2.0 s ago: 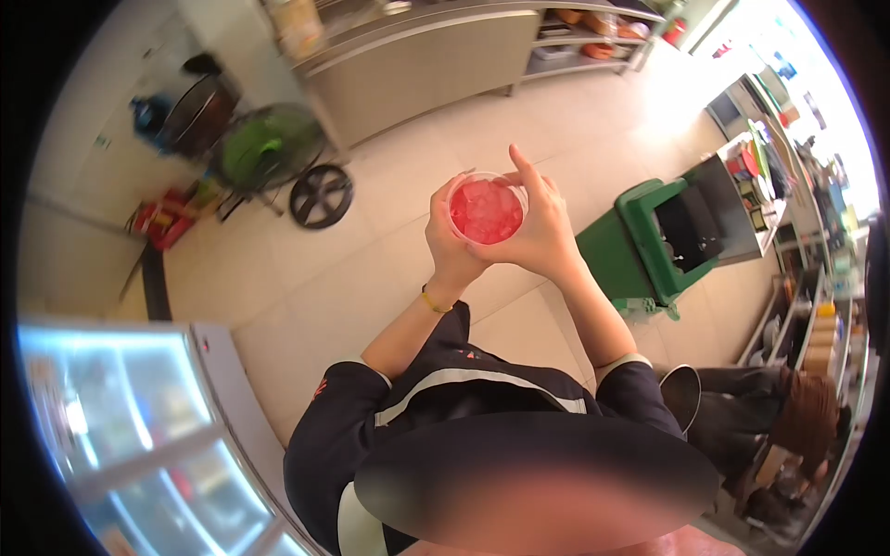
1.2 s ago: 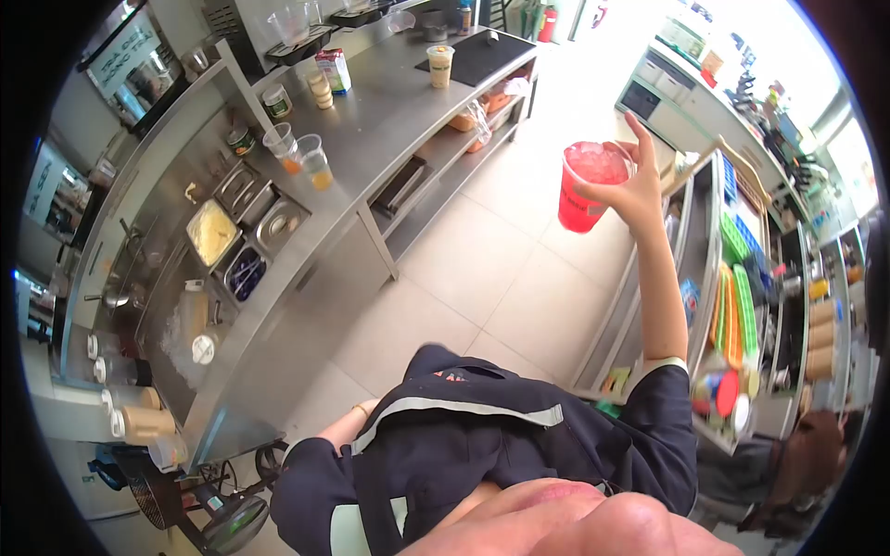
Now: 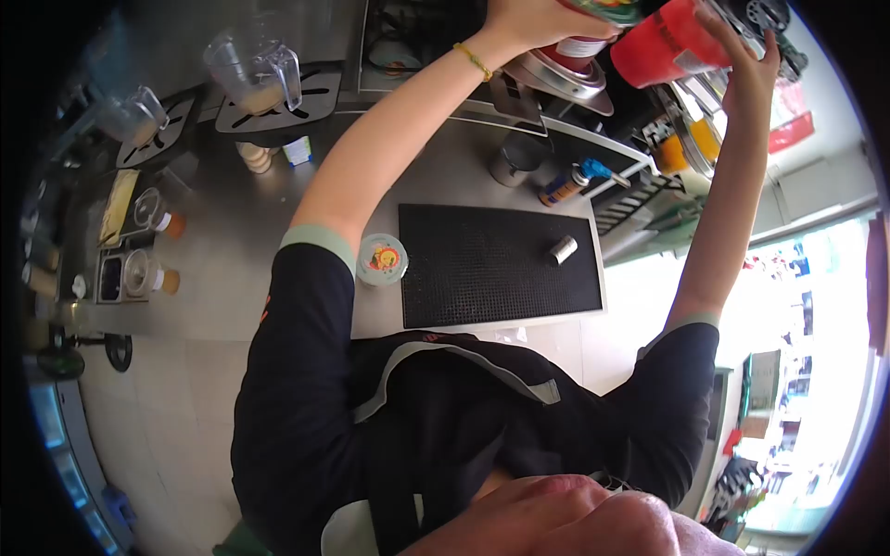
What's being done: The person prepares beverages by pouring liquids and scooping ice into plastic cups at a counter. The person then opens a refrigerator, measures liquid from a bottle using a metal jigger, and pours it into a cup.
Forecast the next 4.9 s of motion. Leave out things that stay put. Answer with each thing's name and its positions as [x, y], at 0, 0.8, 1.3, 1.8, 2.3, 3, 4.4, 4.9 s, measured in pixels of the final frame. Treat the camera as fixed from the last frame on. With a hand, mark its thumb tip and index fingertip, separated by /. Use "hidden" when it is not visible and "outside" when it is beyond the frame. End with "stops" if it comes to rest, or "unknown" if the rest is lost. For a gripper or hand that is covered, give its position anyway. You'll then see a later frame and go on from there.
plastic cup of iced red drink: [670, 44] [543, 82] [543, 82] [543, 82] [543, 82] hidden hidden hidden
red drink cup with green sealed lid: [590, 25] [282, 259] [276, 276] [276, 276] hidden hidden hidden hidden
clear plastic cup with yellow syrup: [150, 277] [150, 277] [150, 277] [196, 321] [609, 411] [710, 484] outside outside
left hand: [610, 31]/outside [297, 278]/[256, 247] [177, 288]/[145, 293] [232, 318]/[212, 284] [584, 436]/[603, 402] [700, 485]/[706, 481] outside outside
right hand: [707, 26]/[756, 34] [582, 52]/[625, 23] [264, 296]/[258, 282] [381, 402]/[418, 402] [585, 470]/[605, 466] [632, 492]/[624, 495] outside outside

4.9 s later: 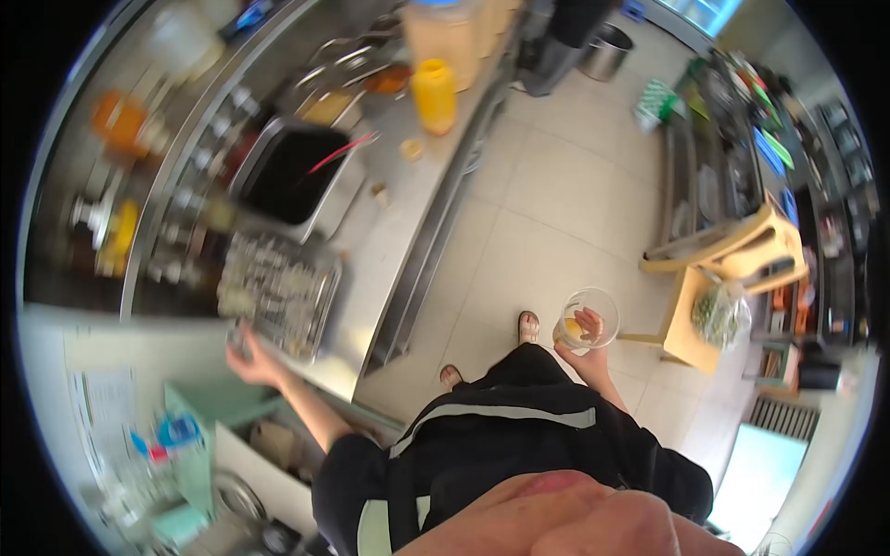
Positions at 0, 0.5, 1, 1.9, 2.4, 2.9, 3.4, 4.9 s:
clear plastic cup with yellow syrup: [585, 321] [655, 163] [680, 85] [678, 4] outside outside outside outside
metal jigger: [239, 341] [570, 188] [621, 75] [680, 14] [694, 1] outside outside outside
left hand: [251, 324]/[240, 333] [574, 184]/[569, 185] [625, 76]/[619, 76] [675, 9]/[680, 12] [662, 5]/[664, 9] outside outside outside
right hand: [558, 348]/[587, 309] [641, 175]/[656, 154] [670, 86]/[680, 82] [676, 6]/[676, 3] outside outside outside outside

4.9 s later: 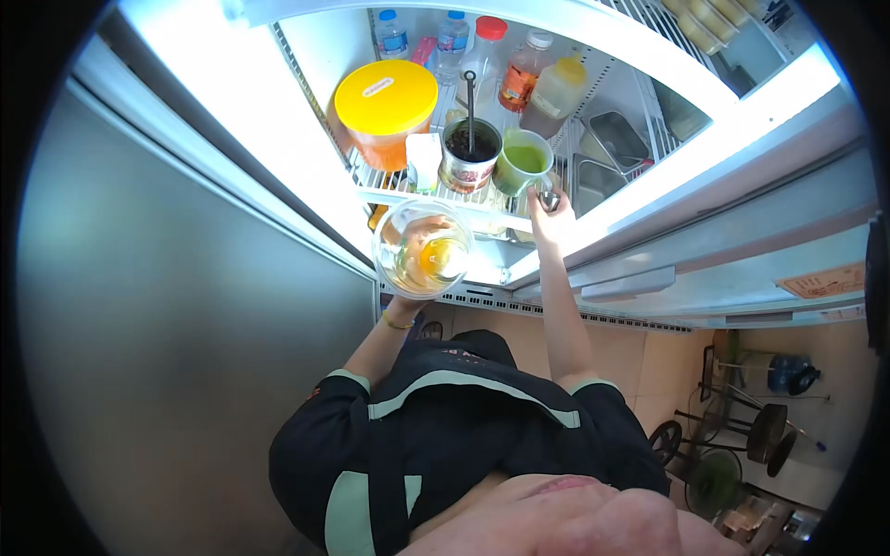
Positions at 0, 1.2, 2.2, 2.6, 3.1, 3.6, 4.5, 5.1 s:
clear plastic cup with yellow syrup: [424, 250] [539, 180] [539, 180] [539, 180] [539, 180] [539, 180] hidden hidden
metal jigger: [548, 196] [539, 246] [520, 266] [571, 256] [492, 153] [448, 105] [621, 306] [614, 305]
clear bottle of white smoothie mix with green label: [484, 67] hidden [504, 70] [485, 214] [395, 240] [340, 222] [589, 164] [594, 168]
red bottle cap: [491, 26] hidden [513, 102] [548, 237] [455, 93] [379, 90] stops
cup of green liquid: [523, 161] [510, 123] [510, 123] [510, 123] hidden hidden hidden hidden
left hand: [466, 279]/[438, 222] [528, 158]/[505, 122] [509, 83]/[507, 53] [495, 241]/[529, 186] [385, 267]/[404, 205] [335, 248]/[329, 172] [589, 214]/[656, 226] [613, 218]/[658, 241]
right hand: [532, 193]/[549, 193] [519, 246]/[534, 225] [490, 270]/[506, 237] [512, 283]/[544, 191] [431, 132]/[455, 78] [437, 120]/[452, 80] [594, 302]/[627, 283] [590, 299]/[623, 280]

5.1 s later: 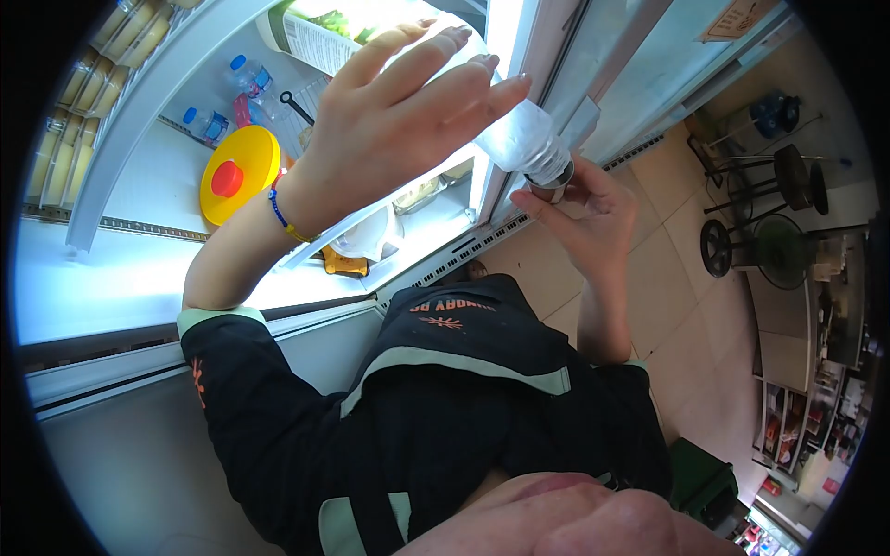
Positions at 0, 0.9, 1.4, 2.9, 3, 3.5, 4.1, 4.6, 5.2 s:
metal jigger: [549, 181] [552, 237] hidden [524, 172] [535, 178] [509, 153] [473, 101] outside [416, 44]
clear bottle of white smoothie mix with green label: [417, 76] [417, 118] [418, 96] [479, 68] [483, 60] [470, 29] outside hidden outside
left hand: [467, 106]/[525, 86] [510, 171]/[538, 164] [526, 133]/[549, 120] [541, 85]/[528, 98] [546, 96]/[533, 101] [465, 98]/[514, 94] [454, 1]/outside unknown
right hand: [521, 194]/[539, 149] [519, 242]/[539, 198] [522, 223]/[536, 174] [495, 185]/[506, 133] [492, 186]/[502, 134] [468, 166]/[481, 121] [450, 114]/[450, 83] outside [381, 61]/[383, 25]

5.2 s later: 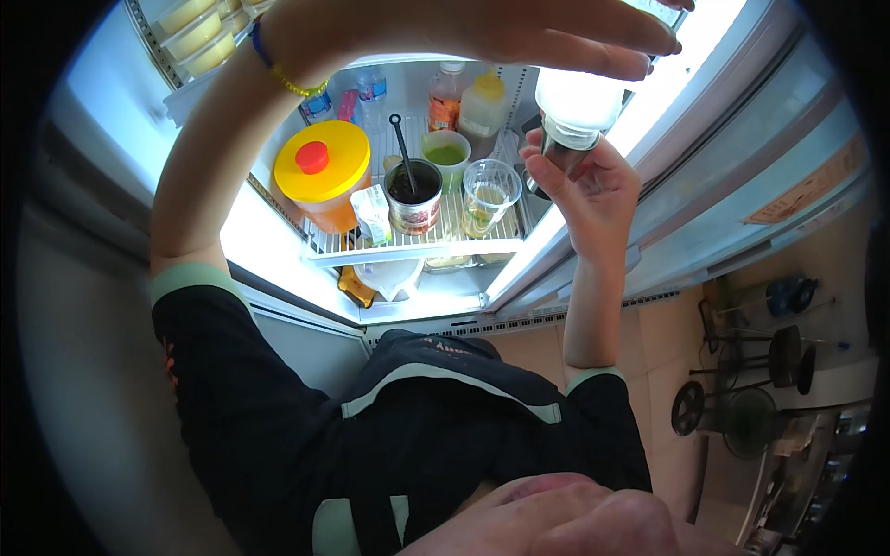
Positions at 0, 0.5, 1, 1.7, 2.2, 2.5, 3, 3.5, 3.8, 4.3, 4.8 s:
clear bottle of white smoothie mix with green label: [588, 63] [579, 66] [559, 55] [568, 66] [571, 70] [578, 72] [578, 78] [574, 80] [571, 80] [561, 84] [559, 85]
left hand: [636, 62]/[643, 57] [608, 55]/[614, 57] [581, 51]/[591, 61] [594, 85]/[600, 69] [598, 93]/[605, 83] [592, 82]/[605, 78] [599, 96]/[607, 93] [598, 99]/[611, 94] [575, 85]/[587, 80] [584, 89]/[591, 62] [566, 78]/[578, 80]
right hand: [528, 162]/[539, 133] [527, 165]/[540, 135] [519, 167]/[533, 140] [524, 176]/[542, 142] [528, 176]/[543, 149] [529, 180]/[546, 151] [534, 179]/[550, 150] [532, 182]/[546, 152] [531, 179]/[545, 155] [531, 179]/[546, 163] [530, 179]/[544, 163]

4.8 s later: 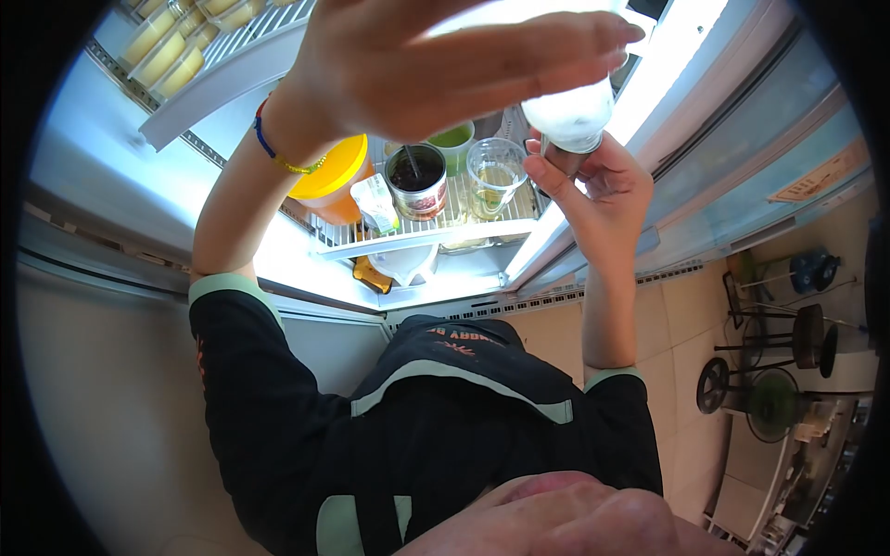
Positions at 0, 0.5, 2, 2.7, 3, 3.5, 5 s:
metal jigger: [562, 161] [565, 160] [588, 165] [631, 210] [673, 246] [630, 195] [592, 226]
clear bottle of white smoothie mix with green label: [545, 53] [550, 55] [425, 47] [448, 103] [541, 134] [504, 102] [402, 87]
left hand: [552, 44]/[568, 45] [568, 61]/[581, 57] [491, 88]/[519, 75] [490, 131]/[534, 90] [537, 164]/[572, 92] [488, 131]/[486, 70] [419, 82]/[391, 57]
right hand: [527, 164]/[543, 144] [530, 165]/[546, 145] [551, 177]/[569, 144] [581, 220]/[614, 165] [629, 250]/[669, 193] [604, 197]/[622, 155] [577, 229]/[603, 200]

